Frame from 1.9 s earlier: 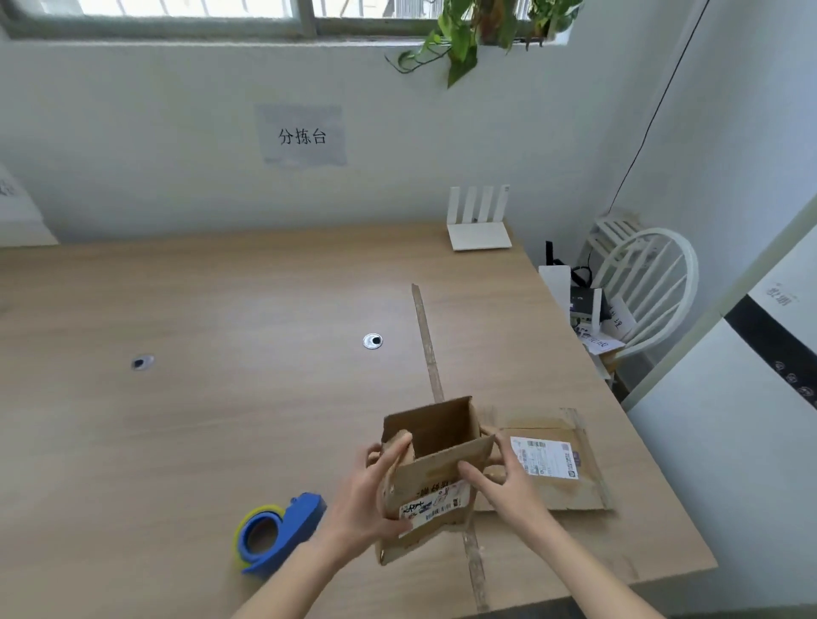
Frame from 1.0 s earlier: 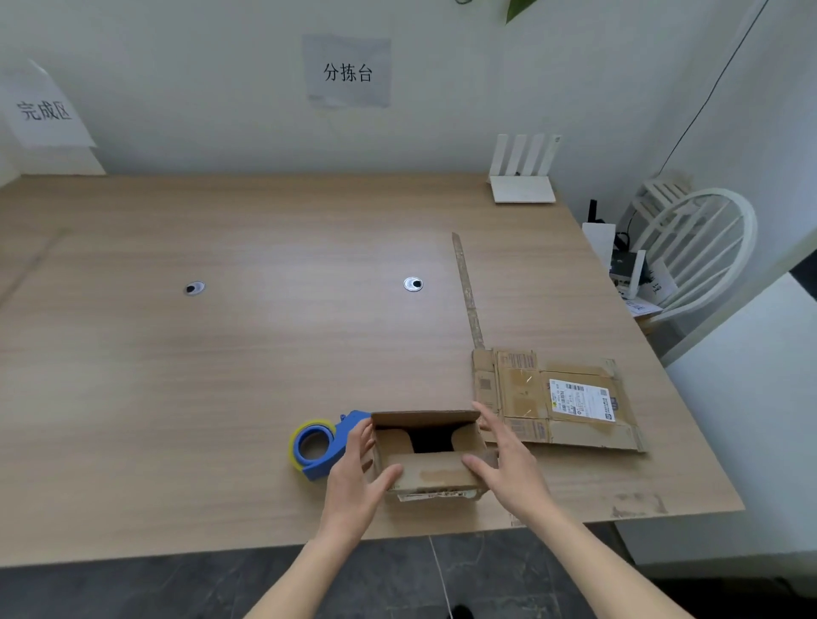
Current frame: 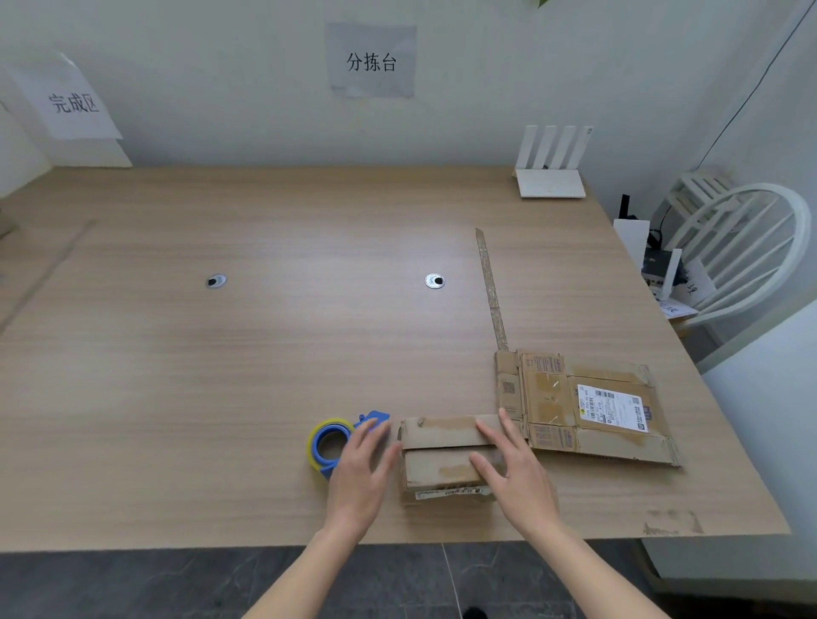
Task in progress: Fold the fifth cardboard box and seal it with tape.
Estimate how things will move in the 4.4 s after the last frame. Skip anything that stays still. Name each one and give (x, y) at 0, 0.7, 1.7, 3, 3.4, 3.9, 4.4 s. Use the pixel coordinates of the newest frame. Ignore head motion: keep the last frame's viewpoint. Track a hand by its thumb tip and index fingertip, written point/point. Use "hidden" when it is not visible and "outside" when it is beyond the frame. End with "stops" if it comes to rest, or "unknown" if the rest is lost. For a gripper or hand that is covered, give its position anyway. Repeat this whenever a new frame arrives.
small brown cardboard box with worn tape marks: (448, 457) (454, 460) (509, 470) (509, 470) (518, 469) (496, 462) (486, 460)
blue tape dispenser with yellow roll: (345, 443) (361, 416) (419, 460) (439, 451) (447, 452) (374, 452) (370, 468)
left hand: (400, 446)/(391, 421) (370, 403)/(367, 375) (458, 443)/(458, 421) (479, 434)/(459, 413) (485, 438)/(468, 417) (408, 432)/(392, 420) (400, 450)/(380, 442)
right hand: (470, 451)/(477, 415) (471, 453)/(481, 413) (471, 457)/(463, 449) (532, 468)/(527, 461) (488, 493)/(494, 410) (486, 493)/(486, 412) (479, 494)/(480, 411)

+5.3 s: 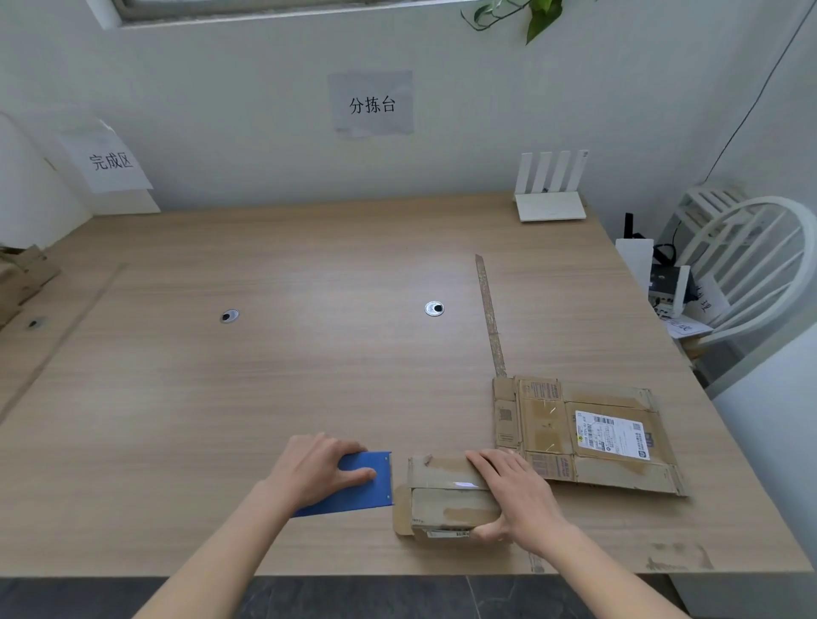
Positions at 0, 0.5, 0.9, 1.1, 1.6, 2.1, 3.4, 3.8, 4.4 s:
small brown cardboard box with worn tape marks: (456, 495) (445, 505) (442, 498) (445, 496) (446, 496) (450, 503) (448, 468) stops
blue tape dispenser with yellow roll: (340, 482) (360, 503) (342, 495) (343, 495) (337, 520) stops
left hand: (372, 466)/(364, 451) (388, 488)/(370, 481) (355, 494)/(349, 470) (349, 526)/(346, 478) (403, 481)/(397, 475) (425, 500)/(409, 479) (445, 508)/(434, 453) (445, 514)/(428, 450) (412, 519)/(398, 460)
right hand: (467, 526)/(467, 443) (452, 551)/(456, 466) (453, 550)/(459, 464) (456, 550)/(464, 468) (453, 529)/(464, 440) (457, 548)/(474, 472) (449, 523)/(466, 445) (443, 515)/(464, 442) (451, 522)/(471, 441)

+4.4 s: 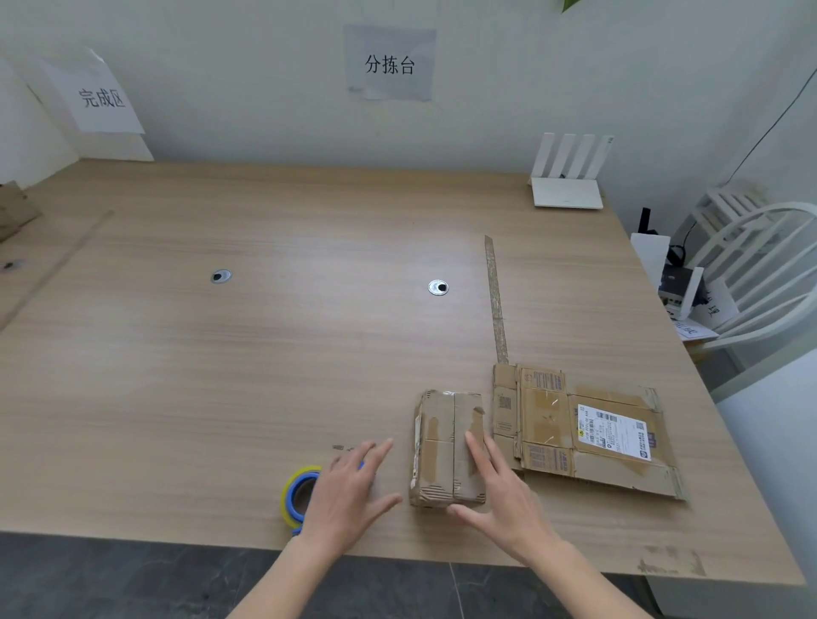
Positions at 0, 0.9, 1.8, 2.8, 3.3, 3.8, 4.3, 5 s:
small brown cardboard box with worn tape marks: (449, 448) (456, 452) (468, 451) (468, 451) (437, 437) (433, 437) (435, 432) (440, 429)
blue tape dispenser with yellow roll: (317, 500) (344, 454) (383, 493) (384, 476) (371, 485) (349, 492) (351, 472) (342, 477)
left hand: (402, 502)/(392, 440) (362, 457)/(351, 429) (420, 472)/(412, 445) (414, 459)/(402, 438) (399, 466)/(391, 450) (379, 474)/(355, 469) (374, 494)/(362, 457) (425, 470)/(422, 391)
right hand: (444, 509)/(472, 427) (451, 462)/(480, 410) (542, 492)/(541, 495) (488, 482)/(485, 475) (415, 474)/(445, 412) (415, 474)/(442, 413) (409, 485)/(447, 410) (498, 415)/(437, 378)

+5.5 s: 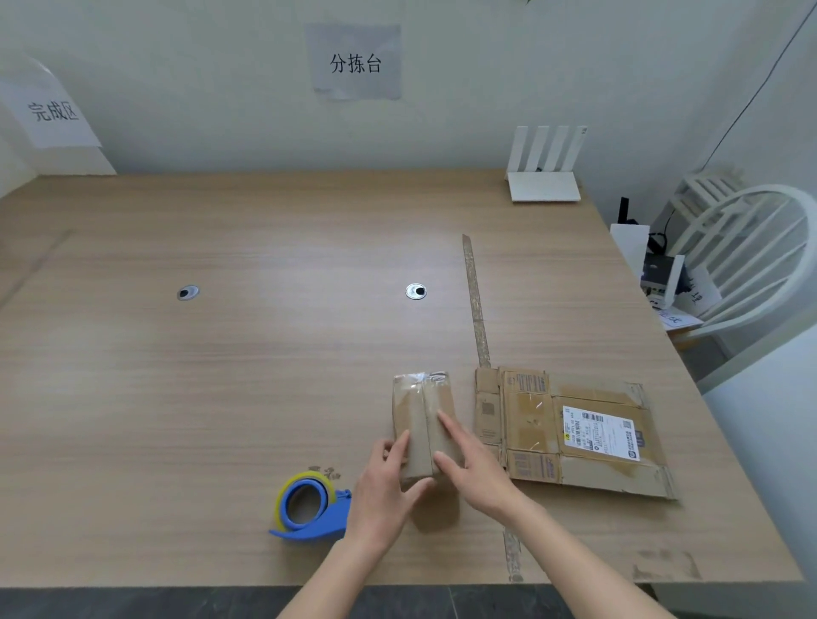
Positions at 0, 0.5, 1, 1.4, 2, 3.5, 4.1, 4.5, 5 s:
blue tape dispenser with yellow roll: (314, 507) (317, 509) (327, 478) (297, 388) (300, 352) (347, 479) (343, 478) (316, 479) (337, 481)
left hand: (433, 479)/(406, 427) (383, 511)/(355, 463) (359, 493)/(341, 449) (331, 411)/(322, 355) (332, 376)/(336, 314) (380, 460)/(376, 443) (375, 464)/(374, 442) (352, 466)/(344, 452) (372, 469)/(351, 461)
right hand: (435, 452)/(437, 407) (437, 444)/(440, 405) (432, 443)/(429, 401) (381, 391)/(345, 377) (372, 351)/(361, 346) (466, 457)/(457, 456) (394, 462)/(449, 398) stops

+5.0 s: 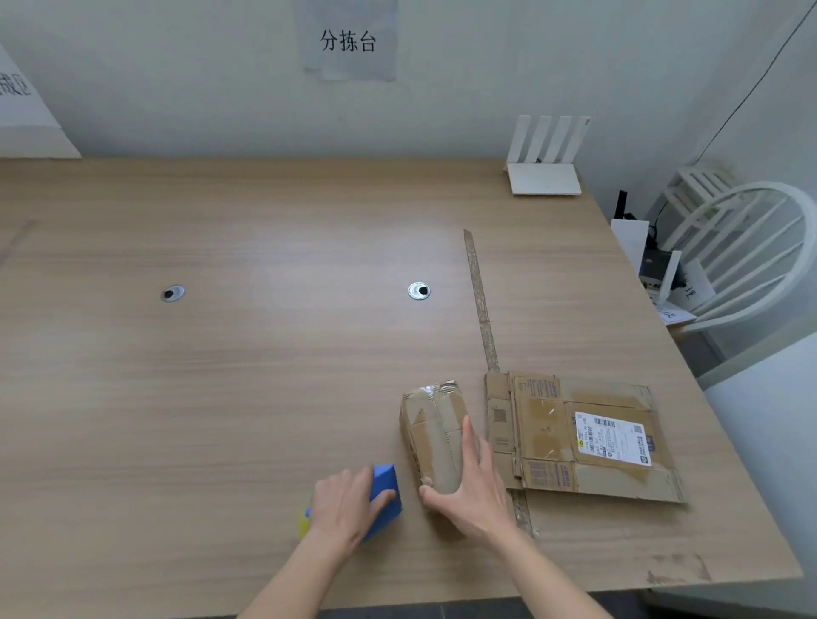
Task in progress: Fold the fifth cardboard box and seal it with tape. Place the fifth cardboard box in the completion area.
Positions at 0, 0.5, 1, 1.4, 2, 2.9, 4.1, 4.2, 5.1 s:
small brown cardboard box with worn tape marks: (437, 442) (440, 443) (460, 396) (447, 212) outside hidden outside outside outside
blue tape dispenser with yellow roll: (355, 503) (332, 499) (349, 500) stops
left hand: (389, 486)/(365, 478) (370, 518)/(348, 478) (397, 428)/(361, 400) (355, 176)/(399, 204) outside unknown
right hand: (418, 488)/(473, 410) (418, 486)/(477, 415) (441, 427)/(513, 356) (416, 285)/(501, 174) outside unknown

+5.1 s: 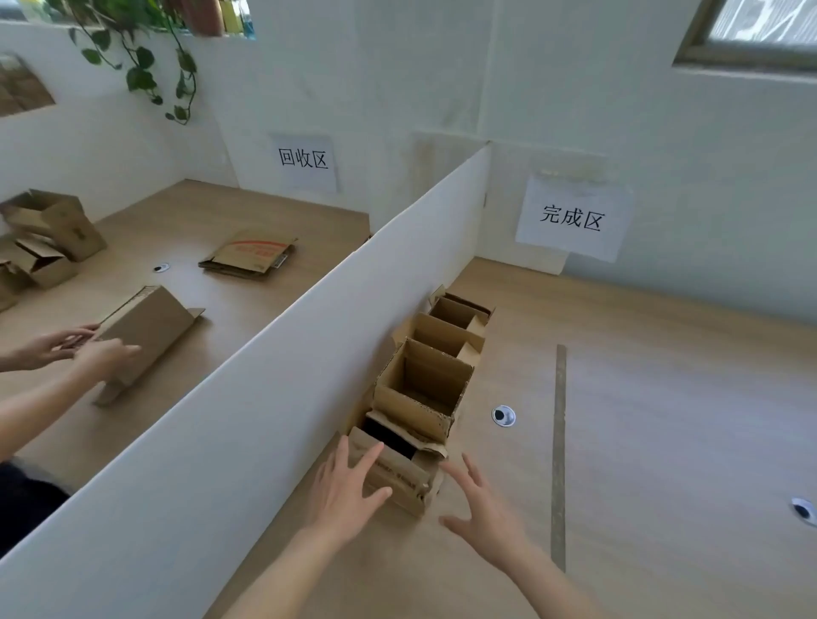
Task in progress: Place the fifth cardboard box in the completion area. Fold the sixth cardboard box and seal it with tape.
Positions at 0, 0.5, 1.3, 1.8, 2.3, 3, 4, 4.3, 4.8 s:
small brown cardboard box with worn tape marks: (396, 462) outside hidden hidden hidden hidden hidden hidden hidden
left hand: (393, 485)/(379, 436) outside unknown
right hand: (438, 516)/(437, 460) outside unknown

